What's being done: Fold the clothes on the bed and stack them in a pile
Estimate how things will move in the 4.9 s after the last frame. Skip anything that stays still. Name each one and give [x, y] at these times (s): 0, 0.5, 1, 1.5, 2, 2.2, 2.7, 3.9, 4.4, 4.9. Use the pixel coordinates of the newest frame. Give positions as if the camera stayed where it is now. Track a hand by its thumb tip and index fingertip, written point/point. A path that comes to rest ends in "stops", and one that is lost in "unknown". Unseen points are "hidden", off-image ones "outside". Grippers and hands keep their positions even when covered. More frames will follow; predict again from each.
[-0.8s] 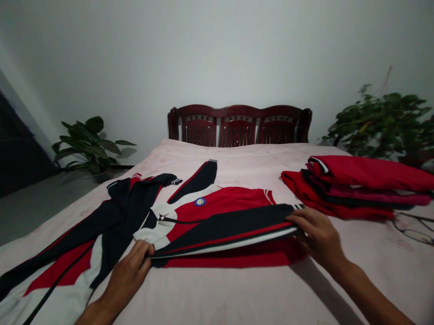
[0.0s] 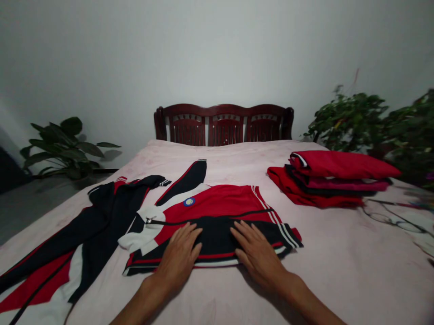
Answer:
left hand: [198, 244]/[202, 231] [198, 244]/[198, 226] [184, 249]/[188, 230] [181, 247]/[186, 230] [190, 208]/[192, 209] [201, 193]/[203, 191] [202, 181]/[203, 182] [177, 193]/[172, 187] [172, 186]/[171, 188] unknown
right hand: [239, 250]/[230, 230] [267, 230]/[267, 218] [280, 224]/[274, 220] [280, 222]/[275, 221] [274, 210]/[271, 208] [264, 200]/[265, 202] [257, 200]/[260, 204] [226, 188]/[227, 179] [234, 192]/[232, 193] [242, 209]/[241, 206]

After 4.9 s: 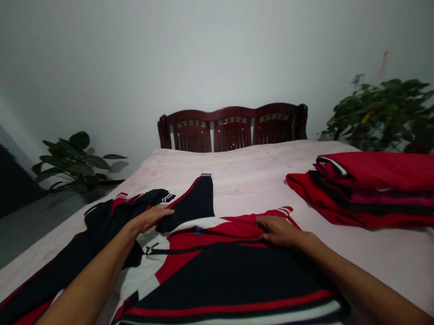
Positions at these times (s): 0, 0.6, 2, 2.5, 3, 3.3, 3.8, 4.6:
right hand: [263, 234]/[261, 230] [203, 203]/[205, 201] [254, 226]/[249, 233] [280, 222]/[278, 214] [279, 222]/[281, 216] [277, 215]/[276, 203] [260, 226]/[258, 212] [288, 268]/[283, 246]

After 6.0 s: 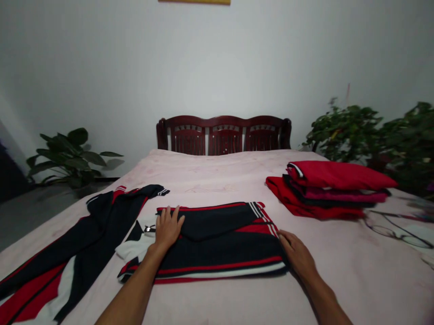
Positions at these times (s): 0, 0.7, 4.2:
left hand: [182, 219]/[177, 209] [233, 231]/[233, 219] [185, 217]/[181, 210]
right hand: [280, 235]/[276, 232] [284, 238]/[283, 242] [263, 213]/[268, 221]

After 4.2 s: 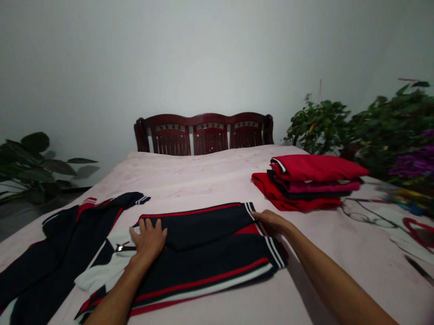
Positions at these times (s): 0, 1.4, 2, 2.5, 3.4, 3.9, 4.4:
red, navy and white track jacket: [193, 253] [163, 259] [161, 258] [165, 258] [176, 252] [184, 260] [186, 259]
left hand: [166, 227]/[162, 220] [167, 235]/[169, 227] [182, 255]/[183, 236] [183, 252]/[181, 234] [149, 234]/[155, 226] [178, 264]/[177, 243] [176, 267]/[177, 244]
right hand: [250, 213]/[255, 220] [174, 228]/[173, 227] [194, 265]/[192, 243] [200, 238]/[194, 236] [165, 282]/[158, 276] [183, 228]/[185, 214] [210, 226]/[211, 215]

